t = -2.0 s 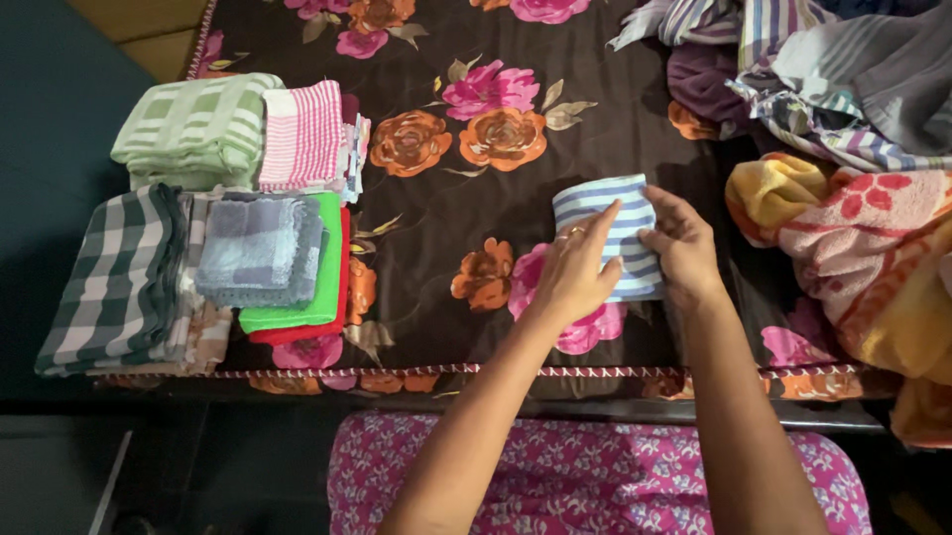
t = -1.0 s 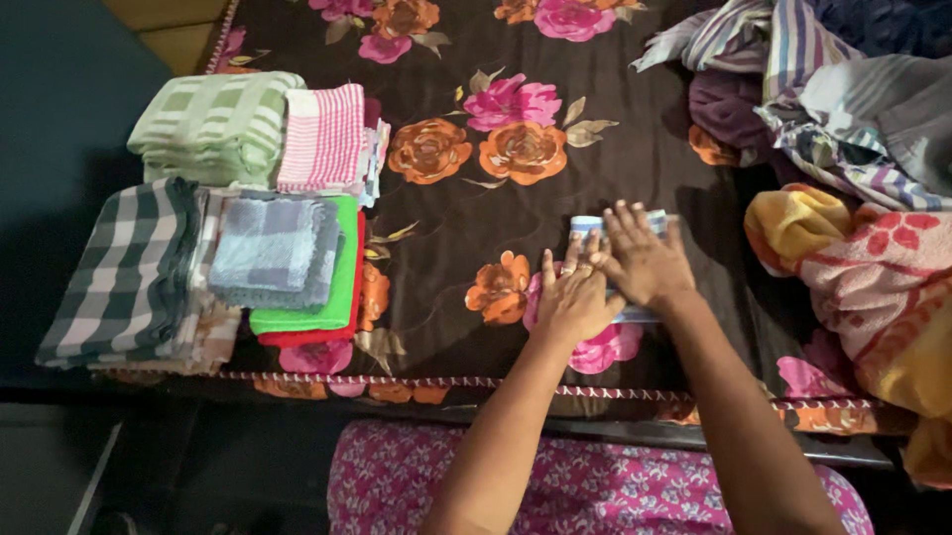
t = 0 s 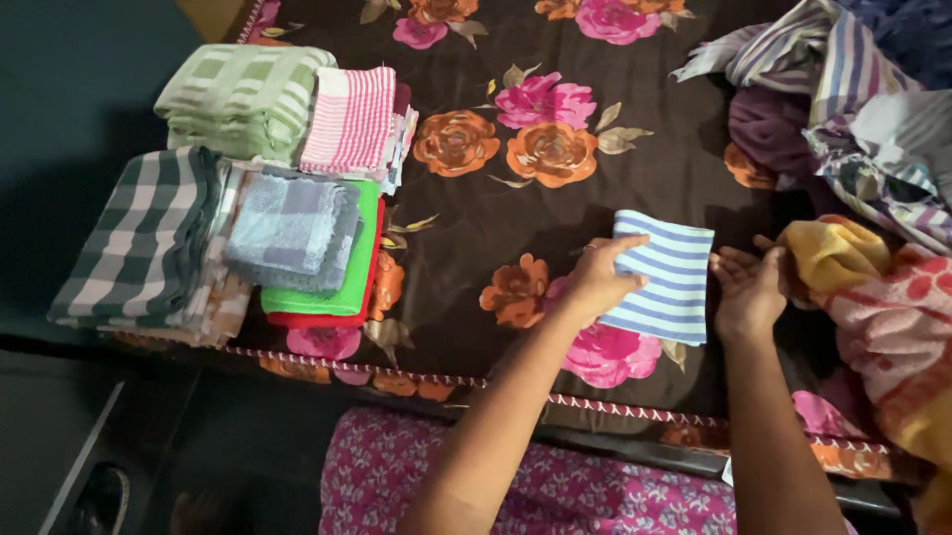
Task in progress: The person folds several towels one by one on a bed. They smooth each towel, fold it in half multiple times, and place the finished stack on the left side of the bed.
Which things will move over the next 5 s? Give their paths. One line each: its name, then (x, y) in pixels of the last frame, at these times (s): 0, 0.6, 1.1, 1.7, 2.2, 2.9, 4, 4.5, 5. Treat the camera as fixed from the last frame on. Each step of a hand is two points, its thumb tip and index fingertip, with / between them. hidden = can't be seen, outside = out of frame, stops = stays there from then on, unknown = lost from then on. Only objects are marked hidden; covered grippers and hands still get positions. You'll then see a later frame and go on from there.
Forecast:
blue and white striped towel: (657, 276) (393, 60) (346, 111) (347, 113) (347, 115) (351, 123) stops
white towel with teal stripes: (913, 140) (913, 140) (913, 140) (913, 140) (913, 140) (913, 140) (913, 140) (913, 140) (905, 50)
left hand: (639, 281)/(645, 240) (378, 67)/(370, 4) (316, 114)/(319, 65) (398, 106)/(370, 68) (410, 120)/(370, 78) (586, 294)/(569, 246) (579, 289)/(564, 241) stops
right hand: (782, 253)/(758, 241) (783, 258)/(762, 250) (778, 256)/(758, 251) (775, 256)/(756, 252) (774, 256)/(755, 252) (761, 257)/(748, 254) unknown

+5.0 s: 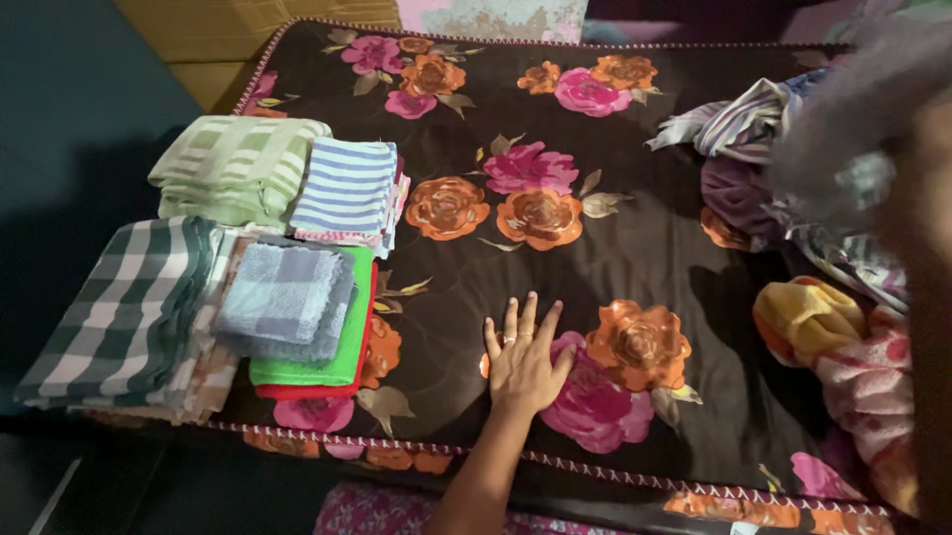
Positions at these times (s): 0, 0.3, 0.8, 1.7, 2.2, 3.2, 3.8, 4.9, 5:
white towel with teal stripes: (851, 122) (626, 276) (608, 289) (625, 286) (609, 307) (621, 300) (591, 358) (577, 277) (581, 298)
left hand: (571, 350)/(555, 300) (568, 363)/(555, 316) (547, 338)/(525, 304) (566, 359)/(576, 351) (539, 362)/(545, 347) (612, 394)/(633, 330) (505, 334)/(514, 314) (395, 328)/(413, 310) (402, 358)/(419, 340)
right hand: (883, 187)/(882, 162) (572, 363)/(549, 325) (604, 374)/(618, 339) (599, 373)/(604, 359) (661, 353)/(665, 341) (609, 368)/(632, 352) (689, 423)/(689, 405) (747, 369)/(741, 359) (731, 394)/(723, 383)

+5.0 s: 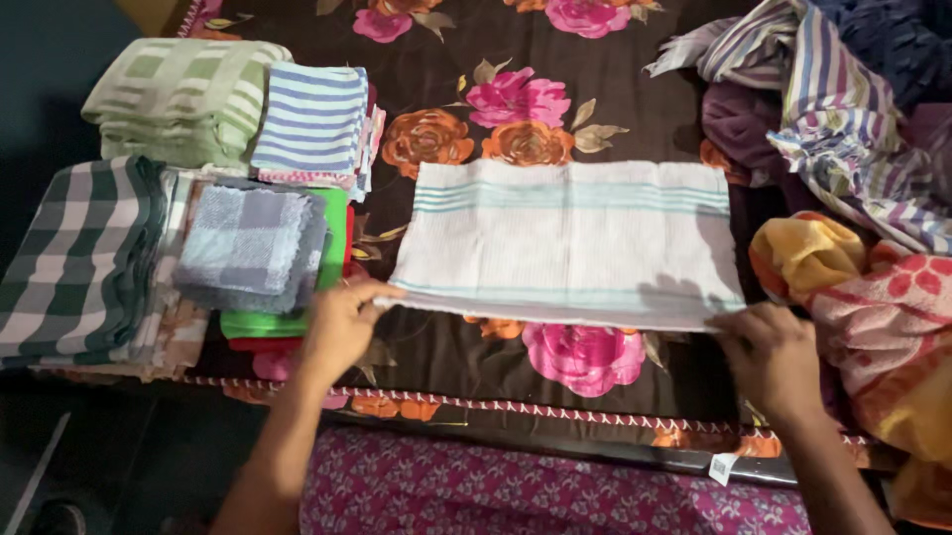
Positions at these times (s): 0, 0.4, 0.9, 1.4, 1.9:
white towel with teal stripes: (570, 242) (571, 276) (576, 291) stops
left hand: (382, 308)/(399, 290) (377, 358)/(400, 344) (466, 342)/(489, 311) (543, 312)/(522, 257) (519, 282)/(490, 231)
right hand: (720, 336)/(713, 325) (730, 381)/(724, 371) (648, 359)/(659, 317) (563, 323)/(597, 267) (554, 302)/(589, 251)

